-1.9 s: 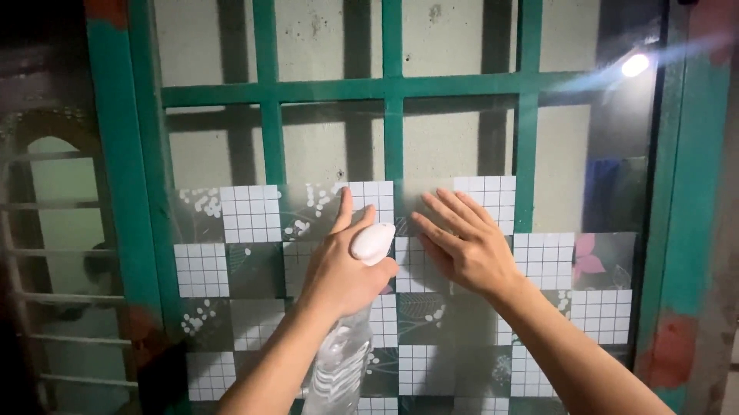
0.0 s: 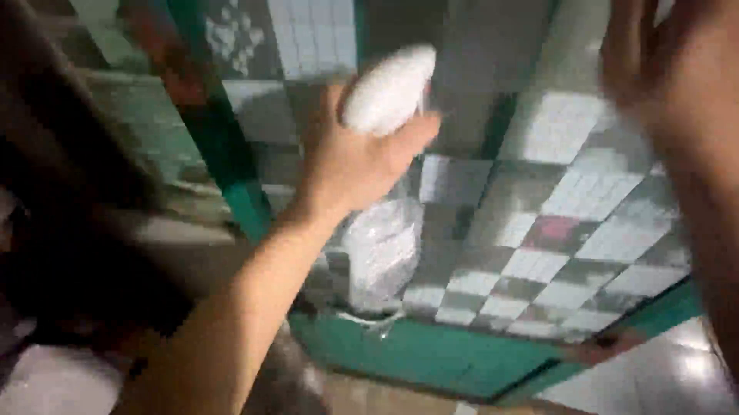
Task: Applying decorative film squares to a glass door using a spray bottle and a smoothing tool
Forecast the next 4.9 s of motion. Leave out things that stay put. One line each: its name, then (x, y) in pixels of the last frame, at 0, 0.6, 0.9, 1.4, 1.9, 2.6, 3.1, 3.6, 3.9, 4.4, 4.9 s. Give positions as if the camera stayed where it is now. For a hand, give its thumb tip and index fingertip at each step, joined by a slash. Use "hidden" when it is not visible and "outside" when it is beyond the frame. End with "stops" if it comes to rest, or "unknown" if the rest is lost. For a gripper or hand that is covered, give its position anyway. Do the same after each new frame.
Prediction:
clear spray bottle with white nozzle: (383, 221) (362, 337) (369, 337) (373, 340) (373, 340) hidden hidden hidden hidden hidden hidden
left hand: (431, 126)/(420, 111) (384, 342)/(365, 319) (385, 344)/(365, 318) (431, 330)/(433, 321) (440, 320)/(441, 320) (645, 113)/(670, 82) outside outside outside outside outside

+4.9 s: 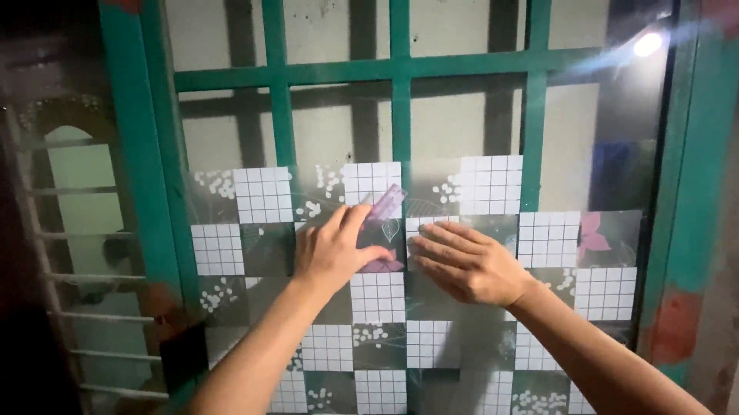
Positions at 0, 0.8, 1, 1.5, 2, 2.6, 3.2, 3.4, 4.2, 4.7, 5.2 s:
translucent purple ruler: (380, 209) (383, 272) (389, 269) (404, 238) (398, 203) (428, 192) (426, 188) (430, 196) (434, 169) (438, 173) (445, 172)
left hand: (388, 255)/(370, 213) (384, 278)/(395, 247) (384, 281)/(394, 249) (391, 245)/(398, 225) (388, 213)/(393, 193) (414, 190)/(426, 170) (408, 188)/(423, 167) (415, 196)/(429, 177) (418, 176)/(430, 154) (422, 180)/(436, 159) (432, 186)/(440, 161)
right hand: (425, 270)/(415, 262) (424, 269)/(417, 263) (426, 268)/(417, 263) (425, 270)/(427, 268) (422, 270)/(422, 267) (437, 224)/(434, 219) (478, 200)/(469, 186) (478, 200)/(468, 187) (480, 203)/(475, 178) (476, 209)/(472, 178) (523, 239)/(510, 227)

